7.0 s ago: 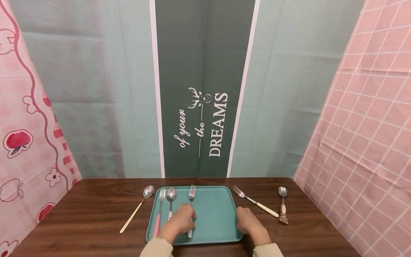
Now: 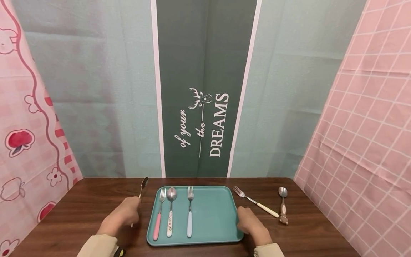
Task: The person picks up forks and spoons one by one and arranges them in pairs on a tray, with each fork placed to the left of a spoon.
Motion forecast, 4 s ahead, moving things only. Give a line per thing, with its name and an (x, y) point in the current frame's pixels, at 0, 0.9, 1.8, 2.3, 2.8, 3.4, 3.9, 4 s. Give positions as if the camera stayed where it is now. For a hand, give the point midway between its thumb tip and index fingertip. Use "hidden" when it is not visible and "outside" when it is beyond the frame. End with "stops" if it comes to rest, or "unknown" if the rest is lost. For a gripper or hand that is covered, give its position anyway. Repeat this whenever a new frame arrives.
spoon with thin cream handle: hidden (160, 201) (184, 201) (193, 204) (199, 208) stops

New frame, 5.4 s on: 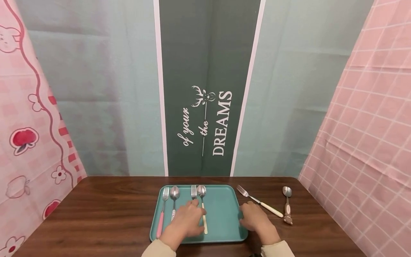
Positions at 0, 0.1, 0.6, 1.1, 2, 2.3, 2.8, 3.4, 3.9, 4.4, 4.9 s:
fork with pale yellow handle: (260, 202) (260, 202) (260, 202) (260, 202) (261, 202) (262, 204) (263, 205) (261, 204) (258, 202) (250, 205) (237, 206)
left hand: (208, 225) (205, 226) (194, 222) (179, 223) (161, 231) (158, 231) (155, 231) stops
right hand: (247, 220) (246, 219) (250, 216) (263, 211) (273, 209) (274, 212) (275, 215) (272, 216) (270, 216) (261, 219) (247, 220)

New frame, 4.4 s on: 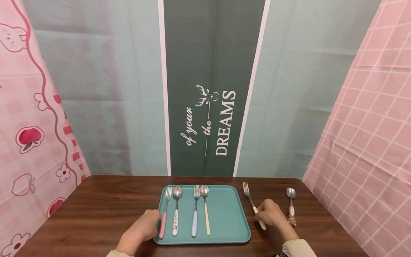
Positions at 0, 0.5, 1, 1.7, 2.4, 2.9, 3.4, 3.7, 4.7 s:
fork with pale yellow handle: (254, 206) (240, 207) (230, 208) (226, 210) stops
right hand: (264, 220) (250, 221) (240, 223) (234, 227) (231, 227) (230, 228) (231, 219) (235, 217) (250, 214)

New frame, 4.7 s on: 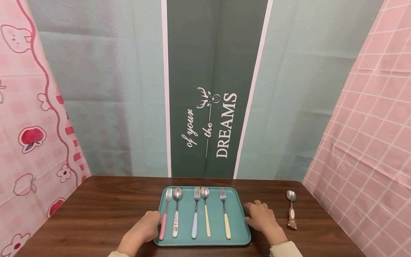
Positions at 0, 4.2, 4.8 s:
spoon with brown decorative handle: (292, 209) (280, 204) (265, 204)
right hand: (251, 216) (283, 217) (268, 218)

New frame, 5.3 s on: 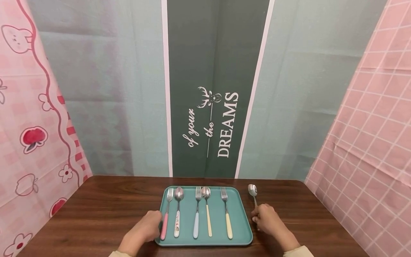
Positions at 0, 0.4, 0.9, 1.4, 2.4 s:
spoon with brown decorative handle: (256, 206) (248, 207) (238, 209) (237, 210) hidden
right hand: (258, 220) (251, 223) (242, 224) (240, 226) unknown

